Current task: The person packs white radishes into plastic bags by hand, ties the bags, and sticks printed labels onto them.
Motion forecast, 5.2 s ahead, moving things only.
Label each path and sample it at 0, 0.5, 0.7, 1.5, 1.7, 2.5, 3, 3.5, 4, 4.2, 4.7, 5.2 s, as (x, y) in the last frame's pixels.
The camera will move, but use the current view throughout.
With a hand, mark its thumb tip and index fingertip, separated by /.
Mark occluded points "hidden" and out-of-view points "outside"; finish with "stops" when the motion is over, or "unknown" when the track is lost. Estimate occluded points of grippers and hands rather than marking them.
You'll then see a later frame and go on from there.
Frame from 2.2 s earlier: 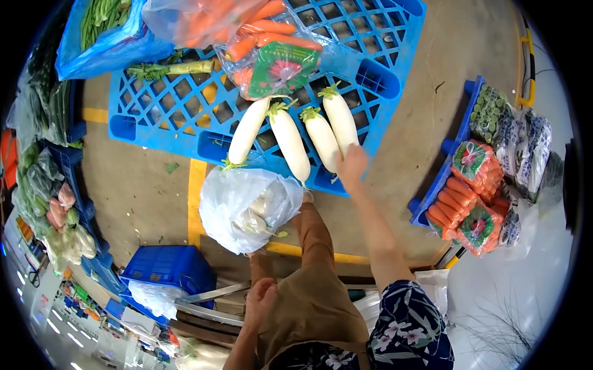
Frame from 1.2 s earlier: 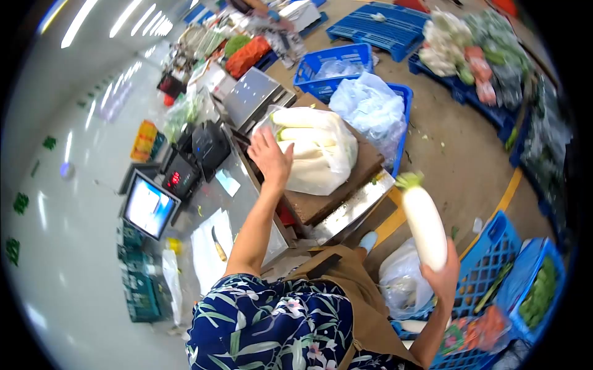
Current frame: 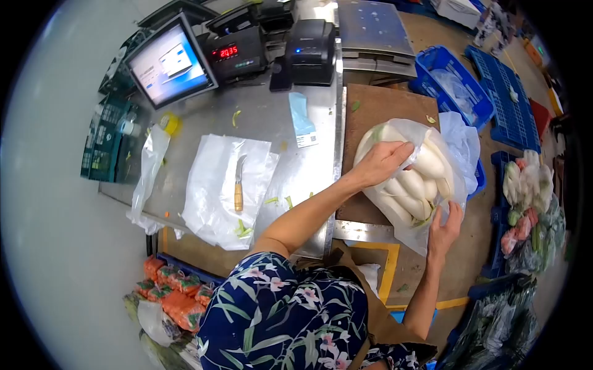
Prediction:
clear plastic bag full of white radishes: (410, 180) (406, 179) (406, 181) (427, 163) (429, 162) (414, 158) (418, 157) (414, 163) (410, 166) (412, 163) stops
left hand: (410, 147)/(410, 164) (408, 147)/(410, 162) (418, 166)/(423, 173) (417, 113)/(428, 116) (422, 109)/(434, 112) (409, 112)/(423, 111) (459, 173)/(461, 168) (405, 127)/(405, 129) (395, 125)/(396, 124) (405, 121)/(415, 122) (418, 134)/(417, 135) (317, 116)/(304, 104)
right hand: (440, 209)/(451, 201) (426, 221)/(442, 214) (422, 233)/(431, 232) (509, 212)/(494, 204) (512, 193)/(496, 183) (412, 179)/(405, 169) (468, 163)/(464, 142) (459, 167)/(449, 171) (446, 193)/(446, 208) (471, 181)/(467, 178) (444, 169)/(440, 171) (437, 187)/(441, 177)

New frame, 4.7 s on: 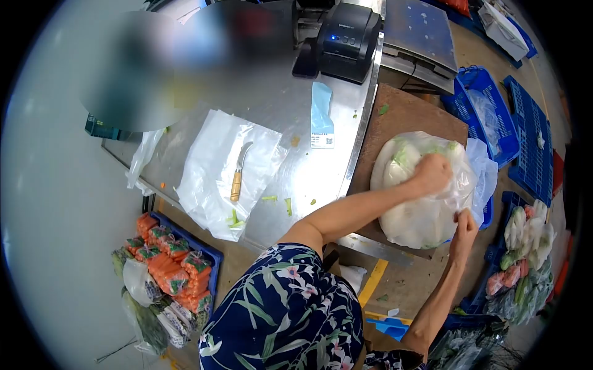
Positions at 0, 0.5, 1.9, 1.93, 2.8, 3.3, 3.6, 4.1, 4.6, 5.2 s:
clear plastic bag full of white radishes: (422, 190) (424, 188) (424, 188) (424, 188) (424, 188) (433, 190) (434, 194) (478, 250) (512, 300) (520, 320)
white printed label: (322, 142) hidden (440, 229) (441, 230) (463, 209) (446, 201) (437, 197) (472, 241) (493, 314) hidden
light blue label backing paper: (322, 109) (322, 109) (447, 201) (448, 202) (413, 231) (423, 239) (409, 214) hidden hidden (502, 290)
left hand: (445, 172)/(443, 172) (340, 120)/(327, 103) (464, 226)/(463, 224) (463, 226)/(461, 223) (443, 232)/(426, 230) (460, 233)/(453, 244) (457, 228)/(451, 233) (445, 260)/(442, 256) (484, 272)/(481, 274) (517, 292)/(511, 288)
right hand: (458, 216)/(454, 215) (446, 238)/(454, 230) (469, 252)/(473, 249) (474, 255)/(477, 253) (484, 217)/(496, 203) (432, 205)/(434, 201) (431, 196)/(429, 195) (479, 260)/(474, 257) (508, 308)/(509, 302) (517, 319)/(517, 317)

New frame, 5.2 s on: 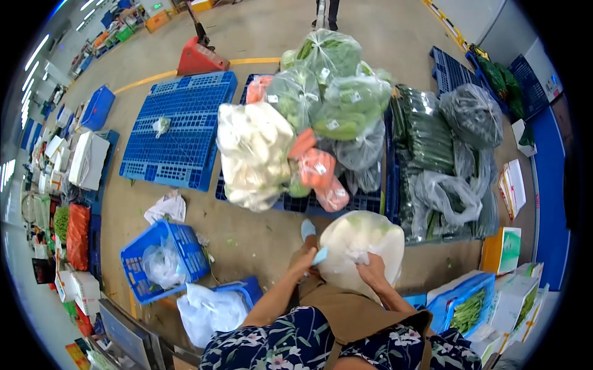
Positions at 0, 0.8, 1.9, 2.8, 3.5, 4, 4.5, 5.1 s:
clear plastic bag full of white radishes: (361, 250) (323, 134) (321, 138) (330, 248) hidden hidden hidden hidden
light blue label backing paper: (320, 256) (313, 165) (327, 183) (318, 345) hidden hidden hidden hidden
left hand: (314, 247)/(312, 251) (307, 158)/(295, 163) (320, 174)/(296, 167) (312, 357)/(311, 352) unknown
right hand: (358, 260)/(355, 254) (335, 147)/(335, 144) (326, 159)/(326, 142) (310, 346)/(306, 345) (209, 356)/(205, 348) outside outside outside

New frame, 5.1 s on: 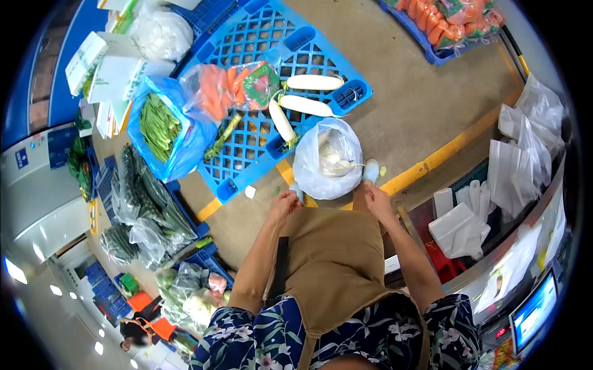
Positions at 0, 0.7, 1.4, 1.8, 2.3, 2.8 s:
white plastic bag with a few radishes: (327, 158) (330, 162) (319, 161) (319, 162) (331, 165) (375, 125)
white radish: (282, 121) (282, 121) (286, 114) (287, 107) (288, 118) (288, 118)
left hand: (295, 194)/(297, 194) (317, 171)/(321, 163) (310, 181)/(309, 181) (316, 188)/(313, 194) (335, 186)/(330, 192) (382, 170)/(375, 184)
right hand: (368, 195)/(369, 190) (294, 127)/(296, 116) (296, 127)/(297, 113) (302, 125)/(298, 108) (344, 159)/(350, 148) (474, 192)/(473, 193)

